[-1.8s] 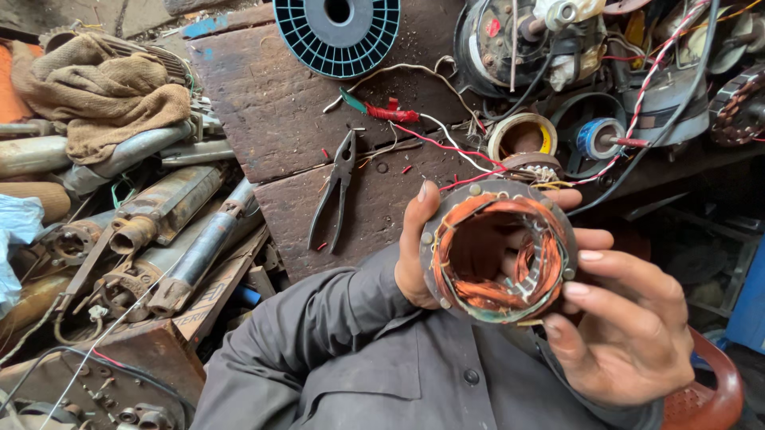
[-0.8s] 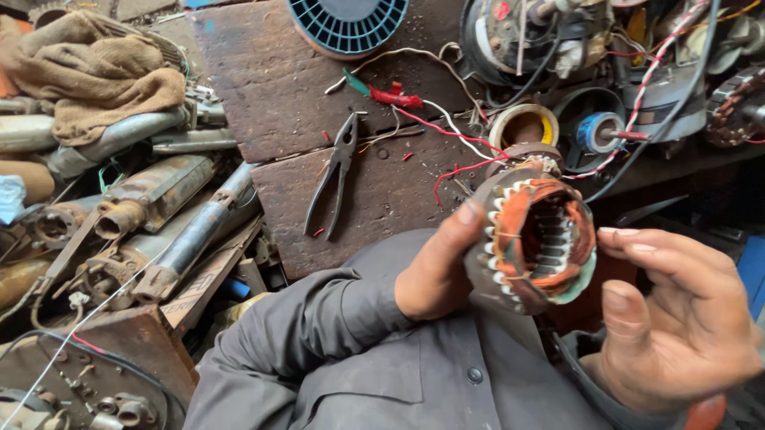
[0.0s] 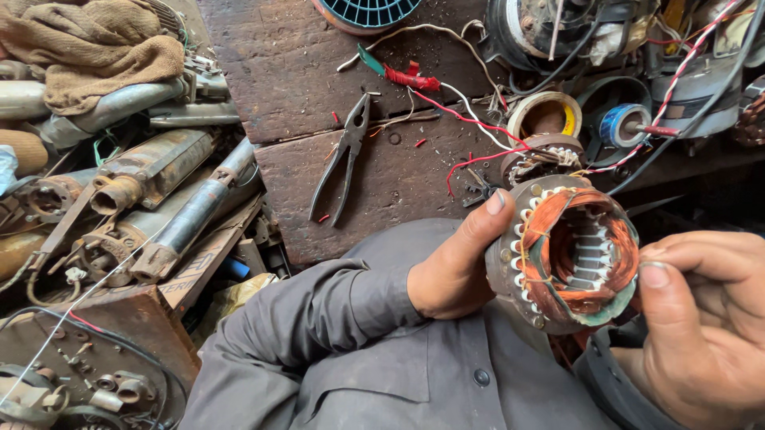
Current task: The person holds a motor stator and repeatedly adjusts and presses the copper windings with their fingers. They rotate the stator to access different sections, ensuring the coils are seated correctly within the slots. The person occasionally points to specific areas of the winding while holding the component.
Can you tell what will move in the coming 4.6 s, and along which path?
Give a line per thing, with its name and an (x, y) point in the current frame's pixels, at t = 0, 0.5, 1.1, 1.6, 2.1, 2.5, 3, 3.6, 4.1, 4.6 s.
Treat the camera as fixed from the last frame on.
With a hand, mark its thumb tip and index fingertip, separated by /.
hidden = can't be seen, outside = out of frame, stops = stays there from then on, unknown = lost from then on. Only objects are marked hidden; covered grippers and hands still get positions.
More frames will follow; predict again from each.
motor stator with copper windings: (562, 254) (567, 253) (563, 253) (557, 256) (554, 258) (559, 271) (552, 284) (517, 272) (522, 278) (530, 285)
left hand: (501, 193)/(581, 208) (503, 212)/(575, 182) (504, 207)/(575, 185) (507, 209)/(570, 187) (500, 220)/(555, 179) (475, 243)/(557, 194) (530, 301)/(553, 222) (551, 278)/(558, 238) (535, 282)/(545, 242) (546, 301)/(558, 237)
right hand: (650, 267)/(666, 260) (669, 281)/(669, 271) (652, 296)/(656, 285) (632, 262)/(655, 254) (622, 264)/(640, 250) (623, 271)/(647, 249) (619, 281)/(637, 258) (587, 284)/(606, 268) (593, 291)/(610, 283) (590, 297)/(604, 266)

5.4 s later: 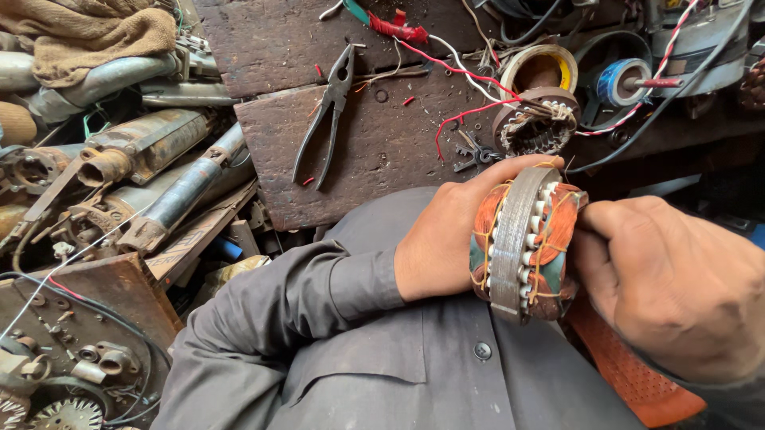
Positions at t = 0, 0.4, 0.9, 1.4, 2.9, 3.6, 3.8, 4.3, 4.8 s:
motor stator with copper windings: (526, 244) (523, 240) (523, 241) (524, 240) (517, 241) (515, 235) (515, 234) (512, 227) (517, 236)
left hand: (544, 261)/(553, 164) (542, 243)/(552, 165) (544, 247)/(551, 179) (545, 252)/(550, 182) (541, 247)/(541, 181) (536, 240)/(535, 177) (538, 250)/(534, 175) (531, 239)/(523, 157) (526, 241)/(528, 155)
right hand: (580, 226)/(592, 208) (584, 218)/(603, 202) (602, 272)/(629, 263) (565, 325)/(575, 251) (556, 307)/(567, 235) (553, 299)/(563, 226) (555, 297)/(564, 226) (590, 234)/(590, 215) (584, 263)/(560, 222)

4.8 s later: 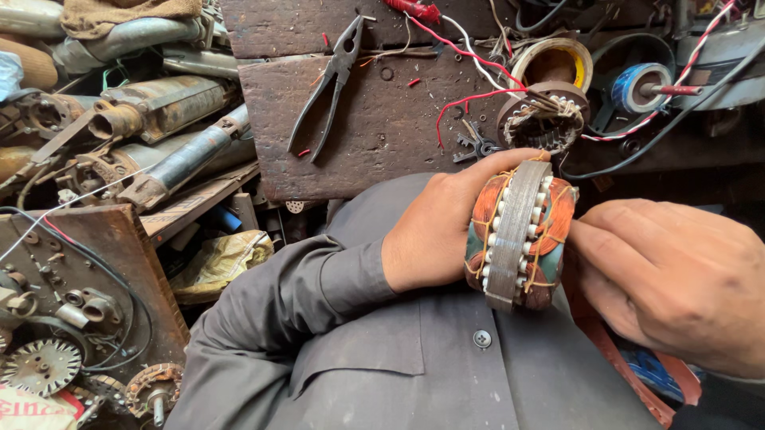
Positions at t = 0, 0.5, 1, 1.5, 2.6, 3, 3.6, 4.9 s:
motor stator with copper windings: (520, 235) (517, 237) (545, 220) (611, 194) (584, 227) (605, 210) (495, 292) (455, 287)
left hand: (528, 241)/(540, 151) (526, 243)/(537, 155) (519, 196)/(523, 122) (490, 216)/(464, 105) (509, 228)/(511, 151) (506, 231)/(515, 184) (489, 273)/(495, 205) (475, 262)/(488, 224)
right hand: (586, 269)/(566, 225) (576, 255)/(588, 252) (548, 305)/(591, 231) (696, 262)/(672, 185) (642, 317)/(624, 214) (693, 316)/(658, 210) (502, 384)/(543, 320) (511, 322)/(510, 252)

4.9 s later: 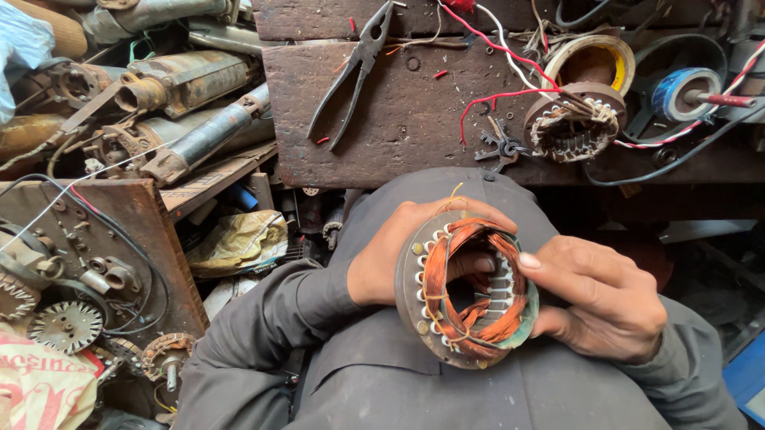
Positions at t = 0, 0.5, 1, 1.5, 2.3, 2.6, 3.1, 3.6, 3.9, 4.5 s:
motor stator with copper windings: (466, 289) (470, 299) (470, 297) (504, 259) (509, 250) (491, 247) (488, 250) (487, 240) (510, 226) (532, 227)
left hand: (489, 266)/(506, 227) (483, 294)/(507, 238) (485, 273)/(511, 225) (511, 244)/(506, 160) (510, 232)/(517, 152) (502, 224)/(514, 156) (497, 214)/(518, 161) (486, 184)/(520, 151) (440, 206)/(465, 152) (595, 364)/(610, 168)
right hand: (523, 331)/(528, 257) (566, 304)/(547, 233) (564, 267)/(539, 213) (590, 216)/(510, 182) (610, 230)/(528, 176) (575, 249)/(534, 175) (566, 265)/(543, 184) (559, 261)/(548, 180) (587, 253)/(577, 171) (605, 231)/(577, 164)

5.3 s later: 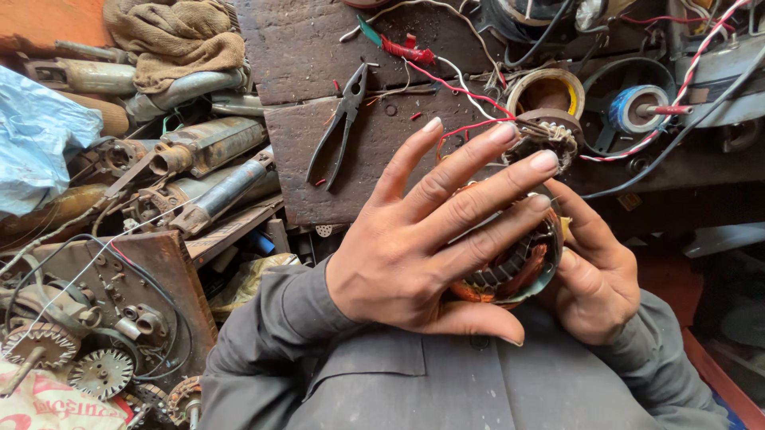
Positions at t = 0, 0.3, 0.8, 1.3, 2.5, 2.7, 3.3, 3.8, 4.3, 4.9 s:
motor stator with copper windings: (490, 239) (482, 238) (475, 237) (484, 235) (474, 246) (471, 246) (482, 253) (474, 261) (467, 280) (474, 284)
left hand: (520, 344)/(536, 201) (514, 339)/(522, 220) (493, 302)/(518, 215) (509, 339)/(540, 226) (457, 279)/(489, 223) (439, 272)/(486, 221) (450, 352)/(441, 177) (463, 370)/(438, 179) (425, 385)/(438, 187) (444, 387)/(459, 195)
right hand: (562, 253)/(553, 182) (557, 257)/(548, 188) (548, 261)/(535, 188) (558, 259)/(548, 185) (548, 257)/(525, 190) (544, 252)/(522, 189) (557, 260)/(532, 194) (579, 283)/(528, 210) (572, 337)/(545, 240) (565, 293)/(563, 264)

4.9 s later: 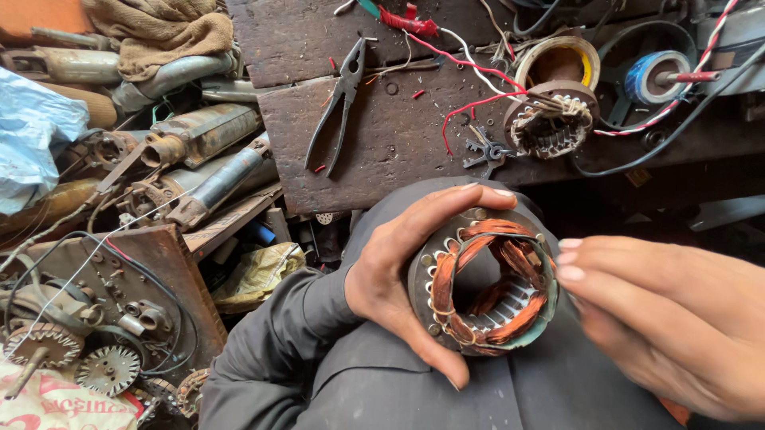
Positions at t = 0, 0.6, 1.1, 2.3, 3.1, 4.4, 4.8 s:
motor stator with copper windings: (483, 281) (484, 284) (484, 283) (496, 266) (494, 280) (497, 260) (499, 252)
left hand: (452, 386)/(466, 188) (465, 383)/(485, 203) (460, 386)/(487, 204) (480, 364)/(469, 207) (466, 368)/(499, 207) (475, 356)/(483, 169) (471, 359)/(465, 141)
right hand: (578, 288)/(577, 259) (567, 289)/(553, 248) (554, 273)/(572, 244) (593, 268)/(520, 179) (526, 285)/(492, 210) (558, 248)/(522, 193) (604, 294)/(542, 180)

